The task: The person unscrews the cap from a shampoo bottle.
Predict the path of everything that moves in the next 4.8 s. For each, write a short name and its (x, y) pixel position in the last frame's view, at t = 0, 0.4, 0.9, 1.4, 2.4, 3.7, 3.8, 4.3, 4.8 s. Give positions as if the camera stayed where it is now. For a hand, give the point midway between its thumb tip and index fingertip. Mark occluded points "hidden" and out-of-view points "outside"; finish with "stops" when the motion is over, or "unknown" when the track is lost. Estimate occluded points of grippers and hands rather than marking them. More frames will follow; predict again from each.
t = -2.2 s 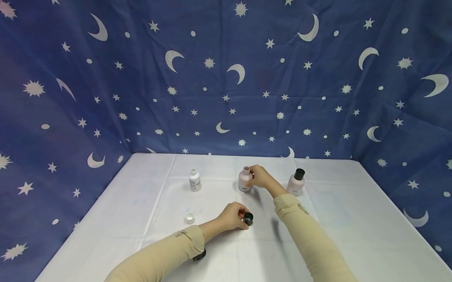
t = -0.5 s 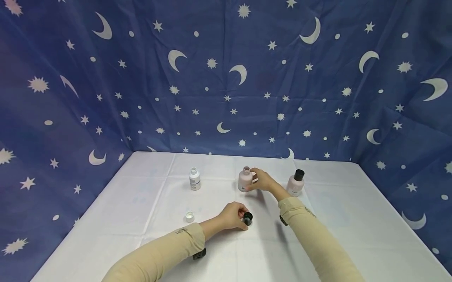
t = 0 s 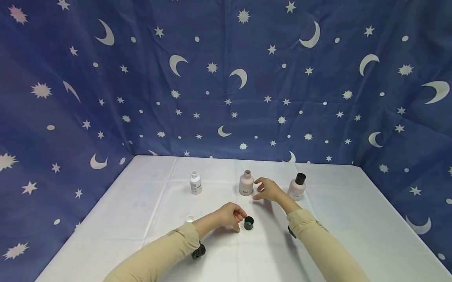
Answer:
left hand: (242, 224) (242, 214) (245, 206) (253, 202) (274, 189) (299, 172) (301, 174) (303, 176) (299, 179)
right hand: (253, 191) (255, 192) (260, 195) (269, 205) (297, 213) (302, 187) (301, 187) (298, 187) (295, 187)

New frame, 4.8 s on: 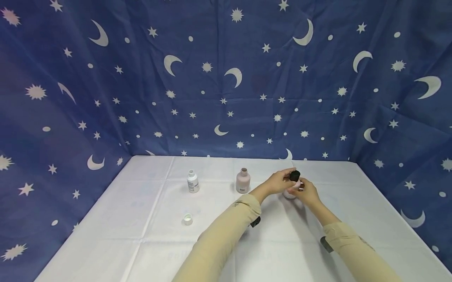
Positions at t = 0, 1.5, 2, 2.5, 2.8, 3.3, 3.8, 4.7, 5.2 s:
pale pink shampoo bottle: (292, 190) (279, 192) (265, 196) (254, 207) (247, 214) (243, 222) (242, 230) (246, 201) (248, 203)
black bottle cap: (295, 176) (278, 180) (264, 184) (250, 196) (245, 201) (243, 202) (244, 210) (246, 179) (247, 184)
left hand: (295, 176) (274, 180) (261, 183) (249, 196) (250, 202) (250, 203) (246, 210) (253, 179) (244, 172)
right hand: (292, 184) (277, 188) (262, 193) (250, 206) (244, 212) unknown

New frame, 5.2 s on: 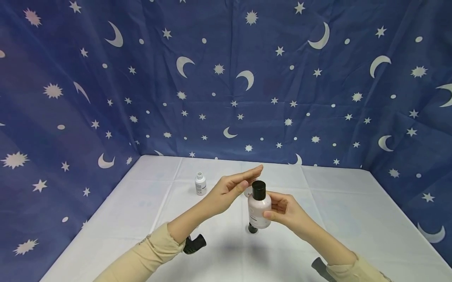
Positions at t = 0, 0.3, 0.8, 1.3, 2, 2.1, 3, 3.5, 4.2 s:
left hand: (256, 178) (258, 184) (260, 187) (257, 192) (262, 183) (263, 181) (254, 188) (256, 189) (253, 178)

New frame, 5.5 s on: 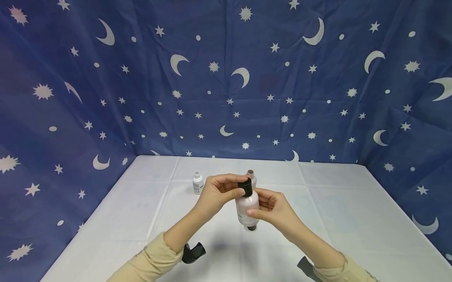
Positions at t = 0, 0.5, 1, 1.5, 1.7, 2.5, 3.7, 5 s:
left hand: (246, 185) (252, 184) (241, 167) (250, 178) (249, 182) (249, 175) (248, 187) (245, 180)

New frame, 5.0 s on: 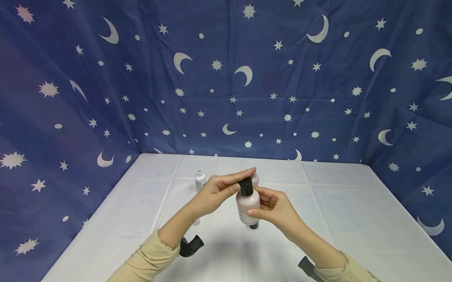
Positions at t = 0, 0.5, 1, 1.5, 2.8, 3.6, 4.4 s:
left hand: (248, 179) (249, 182) (251, 179) (245, 171) (244, 168) (251, 178) (247, 174)

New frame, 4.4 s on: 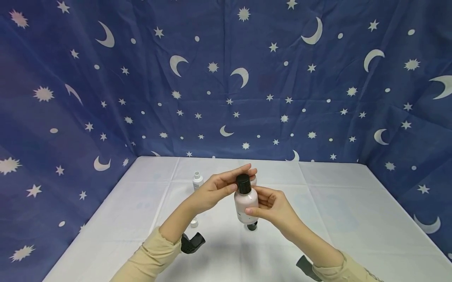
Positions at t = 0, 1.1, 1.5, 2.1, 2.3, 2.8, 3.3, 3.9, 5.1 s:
pale pink shampoo bottle: (246, 205) (248, 206) (249, 205) (253, 204) (256, 204) (268, 202) (281, 202) (295, 192) (302, 182)
black bottle cap: (244, 183) (242, 179) (241, 178) (237, 177) (236, 180) (241, 185) (246, 184) (260, 191) (289, 209)
left hand: (244, 176) (247, 178) (245, 177) (241, 177) (239, 180) (243, 186) (249, 186) (261, 194) (290, 212)
right hand: (244, 198) (246, 199) (247, 198) (252, 200) (254, 200) (265, 197) (278, 197) (292, 189) (300, 178)

